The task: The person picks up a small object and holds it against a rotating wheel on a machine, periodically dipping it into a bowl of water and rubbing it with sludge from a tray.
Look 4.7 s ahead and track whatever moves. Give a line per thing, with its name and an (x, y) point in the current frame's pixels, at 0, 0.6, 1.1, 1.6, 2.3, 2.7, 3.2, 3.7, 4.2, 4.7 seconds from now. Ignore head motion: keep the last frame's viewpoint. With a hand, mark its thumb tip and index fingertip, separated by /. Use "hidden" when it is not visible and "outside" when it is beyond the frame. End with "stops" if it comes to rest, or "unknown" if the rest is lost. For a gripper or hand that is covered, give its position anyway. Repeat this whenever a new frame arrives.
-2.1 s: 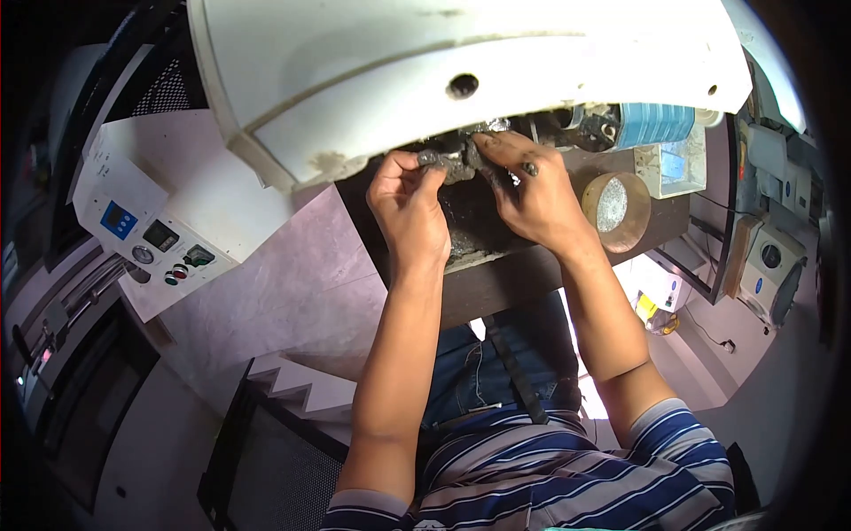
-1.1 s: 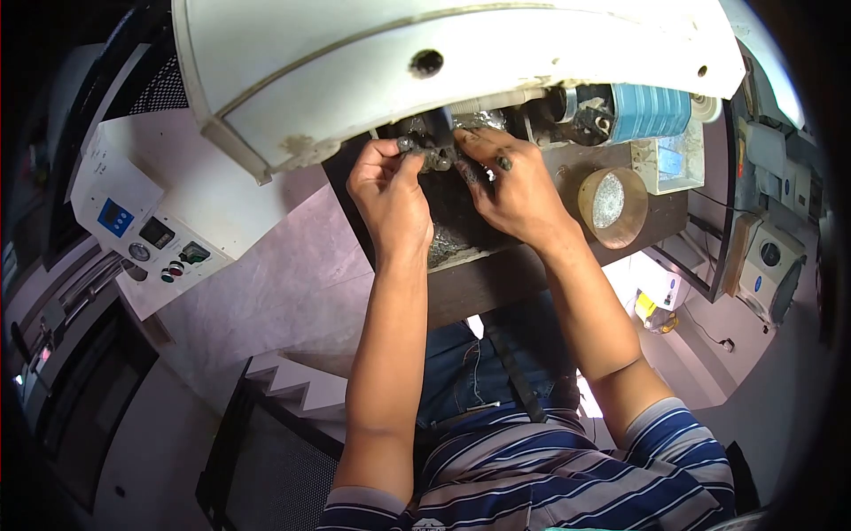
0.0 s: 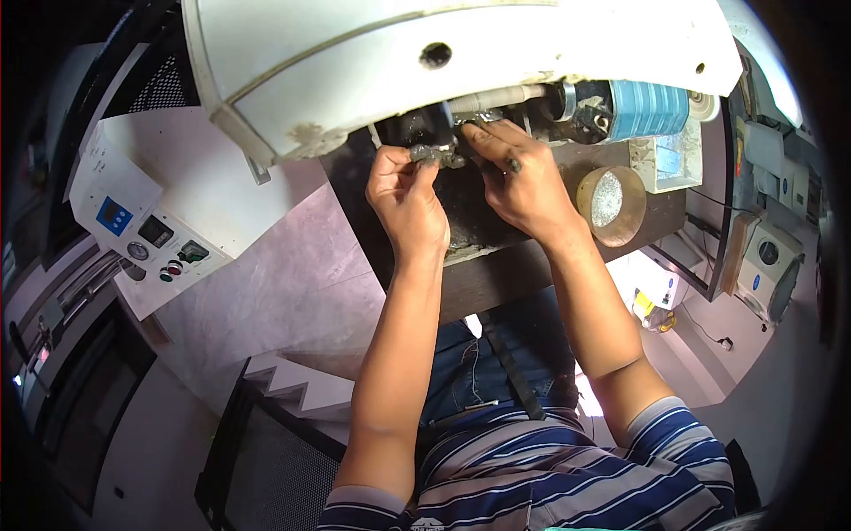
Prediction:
left hand: (432, 156)/(417, 161) (427, 159)/(417, 159) (418, 145)/(410, 140) (422, 153)/(414, 146) (434, 166)/(414, 165) (432, 168)/(415, 166) (433, 161)/(420, 162) (436, 163)/(422, 160) (428, 167)/(415, 161) (430, 166)/(417, 161)

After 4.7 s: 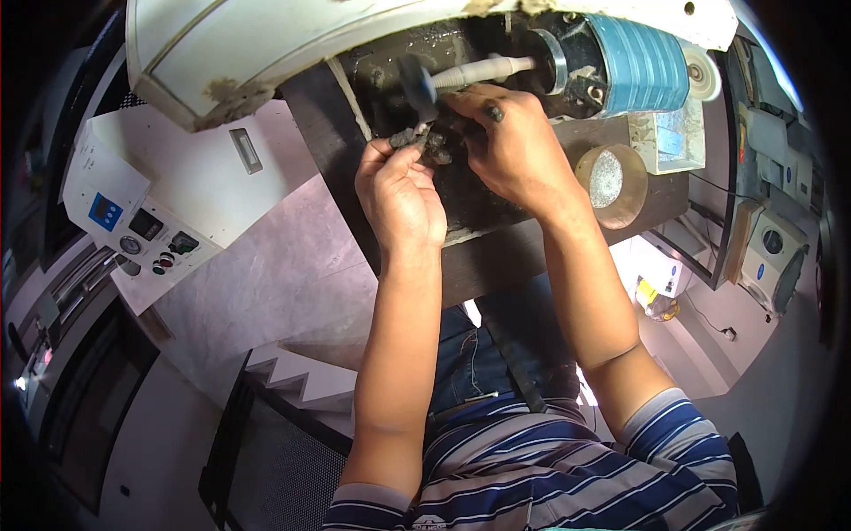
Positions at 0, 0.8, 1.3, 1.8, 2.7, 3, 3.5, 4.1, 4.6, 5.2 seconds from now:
left hand: (415, 144)/(401, 139) (410, 147)/(402, 139) (409, 148)/(402, 138) (415, 147)/(403, 141) (411, 144)/(404, 134) (410, 141)/(401, 135) (413, 133)/(404, 136) (407, 121)/(399, 117) (419, 131)/(406, 125) (421, 123)/(396, 121)
right hand: (475, 129)/(448, 98) (477, 131)/(450, 99) (474, 130)/(448, 101) (477, 132)/(452, 103) (472, 131)/(449, 101) (472, 143)/(455, 111) (485, 156)/(464, 113) (471, 145)/(453, 109) (485, 157)/(467, 113) (484, 148)/(467, 107)

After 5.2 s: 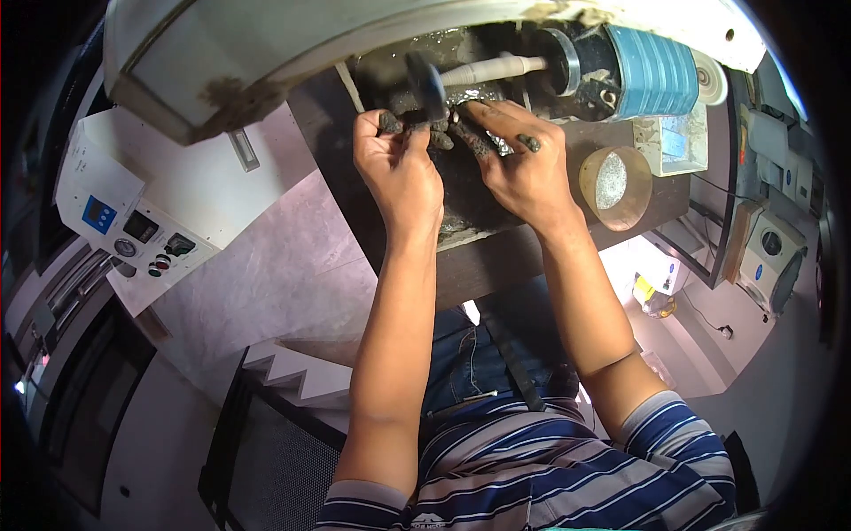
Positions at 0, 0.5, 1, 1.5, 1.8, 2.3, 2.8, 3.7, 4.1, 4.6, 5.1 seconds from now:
small pink denture piece: (437, 123) (438, 125) (436, 127) (437, 124) (439, 124) (424, 127) (435, 151) (437, 125) (441, 123) (448, 118) (451, 115)
left hand: (428, 122)/(402, 119) (426, 124)/(401, 129) (425, 121)/(403, 131) (423, 124)/(403, 135) (426, 126)/(408, 134) (414, 133)/(400, 148) (418, 165)/(414, 179) (426, 125)/(407, 132) (429, 124)/(410, 141) (430, 128)/(411, 140) (434, 132)/(415, 149)
right hand: (493, 149)/(477, 107) (491, 149)/(474, 107) (491, 147)/(474, 108) (491, 146)/(473, 105) (493, 147)/(475, 107) (488, 155)/(470, 109) (473, 181)/(456, 142) (490, 145)/(473, 109) (492, 147)/(475, 111) (496, 141)/(480, 108) (495, 132)/(474, 103)

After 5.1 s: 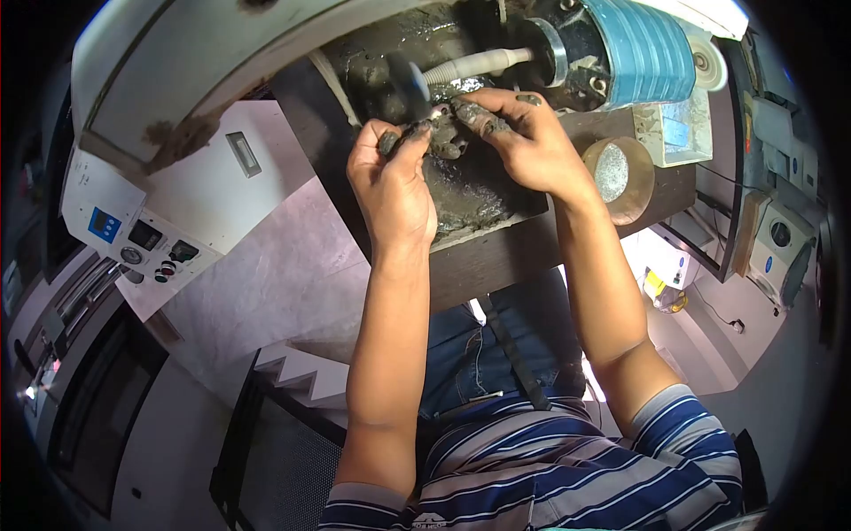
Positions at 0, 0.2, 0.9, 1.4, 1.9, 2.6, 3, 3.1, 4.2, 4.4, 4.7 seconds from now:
small pink denture piece: (437, 113) (437, 110) (430, 128) (418, 138) (433, 140) (412, 124) (413, 120) (412, 121) (415, 121) (408, 124) (408, 124)
left hand: (421, 131)/(402, 149) (421, 126)/(402, 145) (442, 151)/(427, 128) (403, 169)/(391, 142) (404, 167)/(408, 145) (383, 145)/(388, 124) (384, 138)/(390, 115) (385, 142)/(389, 120) (388, 136)/(391, 114) (390, 143)/(389, 122) (393, 142)/(390, 123)
right hand: (484, 128)/(462, 100) (482, 125)/(461, 98) (477, 175)/(467, 131) (475, 175)/(457, 143) (462, 158)/(454, 123) (428, 121)/(419, 115) (430, 113)/(424, 110) (430, 116)/(422, 112) (434, 117)/(423, 110) (428, 126)/(421, 119) (430, 128)/(422, 120)

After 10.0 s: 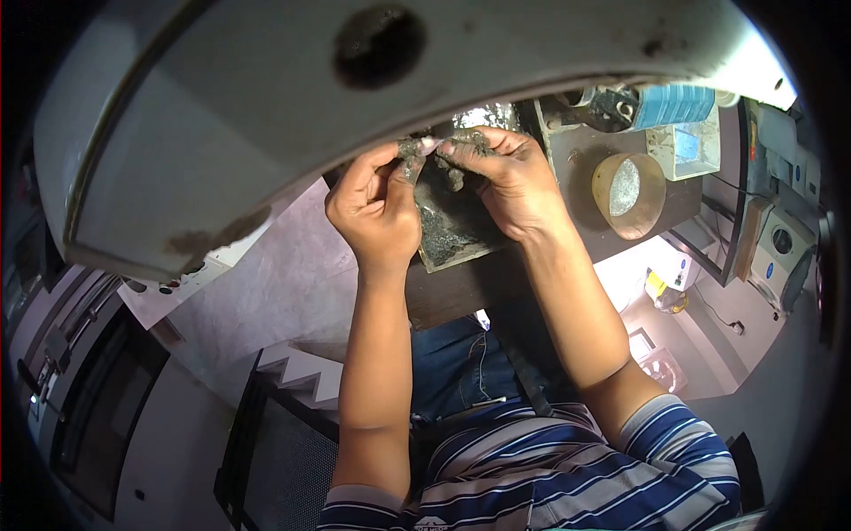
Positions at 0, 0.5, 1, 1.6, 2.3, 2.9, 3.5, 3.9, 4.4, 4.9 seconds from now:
small pink denture piece: (428, 143) (428, 144) (429, 141) (432, 142) (428, 138) (426, 158) (432, 147) (430, 137) (429, 140) (452, 205)
left hand: (406, 163)/(401, 145) (415, 158)/(406, 137) (411, 155)/(404, 129) (403, 160)/(404, 141) (408, 152)/(405, 132) (390, 186)/(402, 172) (404, 171)/(406, 156) (404, 151)/(401, 128) (411, 151)/(408, 131) (432, 222)/(434, 214)
right hand: (451, 148)/(443, 143) (452, 148)/(446, 141) (455, 141)/(448, 135) (452, 146)/(443, 140) (456, 137)/(445, 127) (477, 176)/(459, 144) (459, 151)/(452, 130) (449, 131)/(437, 122) (449, 130)/(437, 122) (449, 154)/(447, 103)

